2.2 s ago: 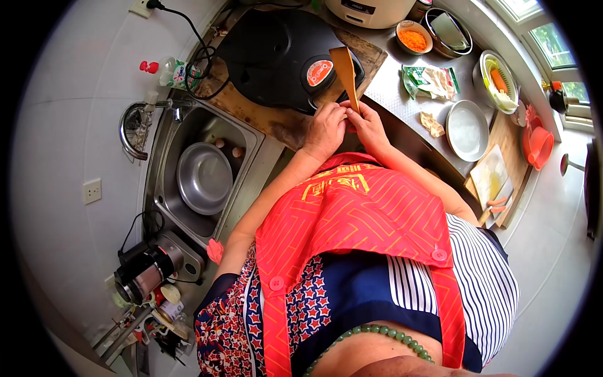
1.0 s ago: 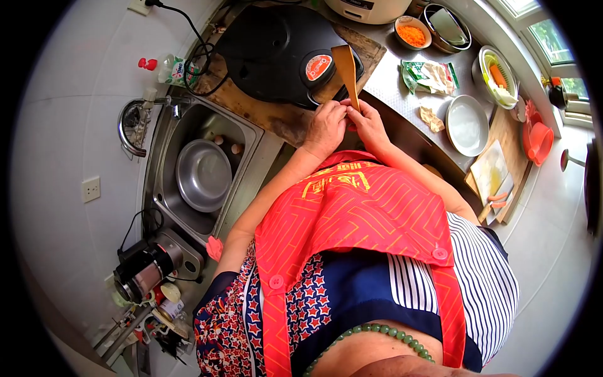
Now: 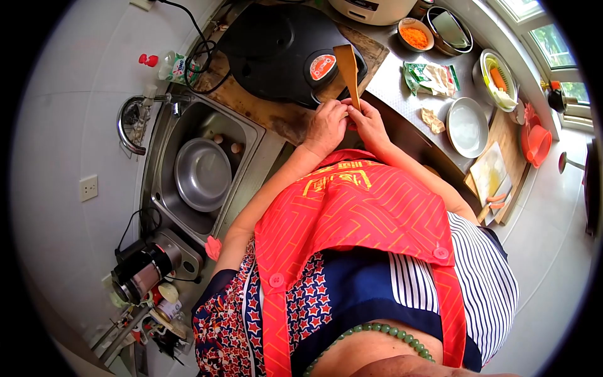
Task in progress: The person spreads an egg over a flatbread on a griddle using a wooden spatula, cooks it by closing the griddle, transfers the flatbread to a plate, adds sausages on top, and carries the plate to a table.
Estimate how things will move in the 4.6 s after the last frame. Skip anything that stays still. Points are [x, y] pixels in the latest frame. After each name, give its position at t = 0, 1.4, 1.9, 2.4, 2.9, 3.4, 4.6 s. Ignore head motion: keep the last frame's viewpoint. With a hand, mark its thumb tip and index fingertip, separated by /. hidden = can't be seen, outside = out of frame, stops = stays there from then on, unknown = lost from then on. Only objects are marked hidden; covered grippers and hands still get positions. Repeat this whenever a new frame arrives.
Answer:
wooden spatula: [350, 75] [355, 76] [352, 76] [350, 76] [350, 76] [349, 76] [325, 71]
right hand: [349, 107]/[342, 104] [353, 107]/[347, 104] [351, 107]/[344, 104] [348, 107]/[342, 105] [347, 107]/[341, 104] [347, 106]/[341, 103] [324, 102]/[318, 99]

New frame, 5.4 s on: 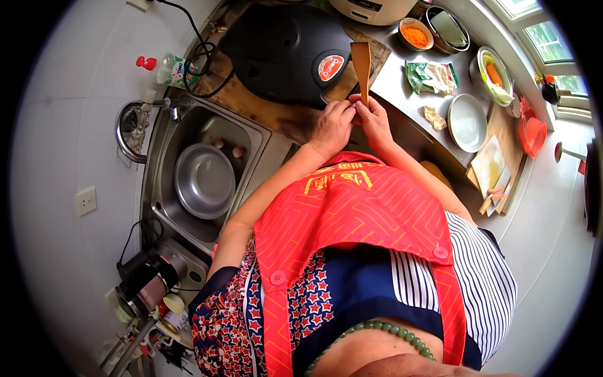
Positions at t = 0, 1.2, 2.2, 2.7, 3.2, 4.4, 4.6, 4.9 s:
wooden spatula: [363, 73] [367, 65] [368, 66] [368, 66] [367, 66] [381, 46] [382, 22] [376, 15]
black electric griddle lid: [291, 53] [291, 53] [291, 53] [291, 53] [291, 53] [296, 47] [282, 37] [260, 8]
right hand: [357, 102]/[351, 99] [361, 93]/[355, 91] [362, 93]/[356, 91] [362, 93]/[356, 91] [362, 93]/[356, 91] [375, 73]/[367, 72] [373, 36]/[360, 33] outside

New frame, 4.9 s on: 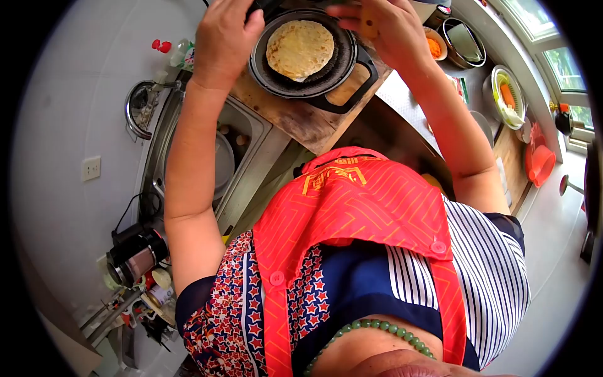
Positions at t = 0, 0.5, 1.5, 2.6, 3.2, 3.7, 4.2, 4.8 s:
wooden spatula: [367, 17] [306, 61] [295, 40] [333, 76] [291, 87] [333, 64] [348, 55] [324, 30]
black electric griddle lid: [264, 5] [224, 21] [216, 17] [213, 22] stops
round flatbread with egg: [300, 50] [300, 50] [290, 51] [288, 49] [281, 50] [282, 51] [290, 50] [289, 47]
left hand: [258, 8]/outside outside outside [273, 71]/[281, 67] [262, 71]/[267, 67] [259, 79]/[264, 74] [260, 82]/[265, 77] [315, 46]/[298, 35]
right hand: outside [335, 79]/[321, 64] [317, 53]/[300, 43] [354, 92]/[346, 83] [312, 103]/[303, 94] [346, 82]/[343, 73] [368, 67]/[359, 59] [343, 30]/[334, 28]

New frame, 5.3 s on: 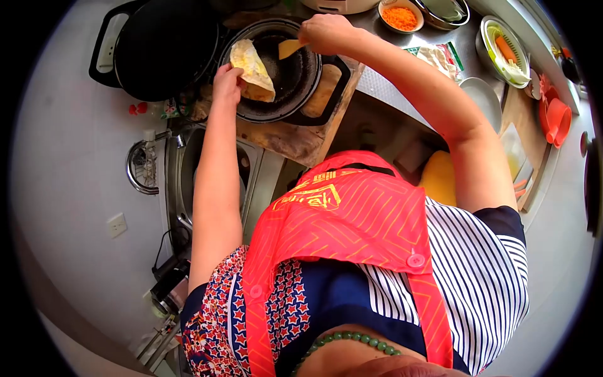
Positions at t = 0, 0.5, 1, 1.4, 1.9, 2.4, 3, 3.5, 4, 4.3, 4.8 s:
wooden spatula: [296, 45] [294, 56] [259, 32] [271, 43] [305, 64] [314, 85] [216, 39] [238, 56] [256, 38] [262, 35] [247, 41]
round flatbread with egg: [252, 71] [229, 73] [226, 76] [245, 71] [258, 64] [267, 79] [257, 87] [267, 81] [279, 77] [273, 78] [272, 77]
left hand: [241, 69]/[237, 61] [212, 72]/[215, 60] [206, 73]/[211, 64] [234, 58]/[233, 51] [283, 72]/[276, 67] [280, 100]/[278, 100] [263, 125]/[260, 120] [235, 98]/[234, 96] [243, 70]/[242, 69] stops
right hand: [314, 43]/[304, 41] [315, 55]/[303, 53] [263, 22]/[267, 20] [288, 34]/[283, 37] [329, 69]/[317, 64] [344, 79]/[330, 73] [233, 45]/[231, 45] [250, 40]/[252, 40] [276, 35]/[272, 33] [283, 35]/[277, 32] [266, 29]/[259, 31]

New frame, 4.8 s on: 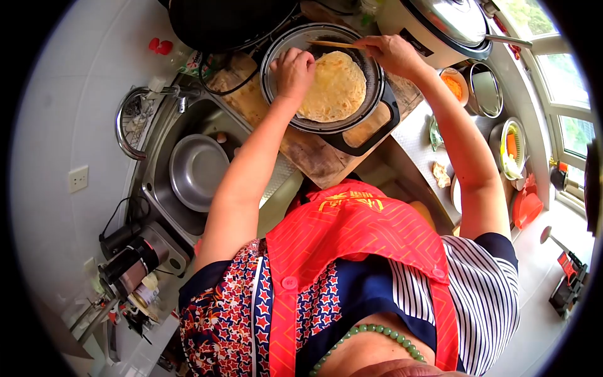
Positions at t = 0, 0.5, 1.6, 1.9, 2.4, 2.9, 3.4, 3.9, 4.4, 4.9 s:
wooden spatula: [341, 44] [360, 37] [321, 94] [320, 109] [317, 113] [337, 118] [365, 125] [353, 127] [348, 74] [315, 48]
round flatbread with egg: [330, 87] [330, 85] [323, 87] [323, 87] [323, 87] [323, 87] [326, 87] [325, 81] [321, 84] [314, 86]
left hand: [312, 64]/[310, 64] [307, 65]/[304, 58] [311, 159]/[311, 153] [301, 164]/[300, 159] [297, 171]/[298, 165] [315, 171]/[317, 165] [310, 117]/[308, 107] [308, 99]/[301, 91] [323, 126]/[322, 114] [296, 137]/[295, 124]
right hand: [369, 47]/[358, 42] [383, 40]/[372, 35] [349, 114]/[335, 101] [344, 128]/[333, 116] [339, 139]/[330, 125] [356, 145]/[350, 130] [381, 149]/[377, 136] [367, 153]/[365, 141] [369, 95]/[359, 84] [328, 44]/[325, 39]

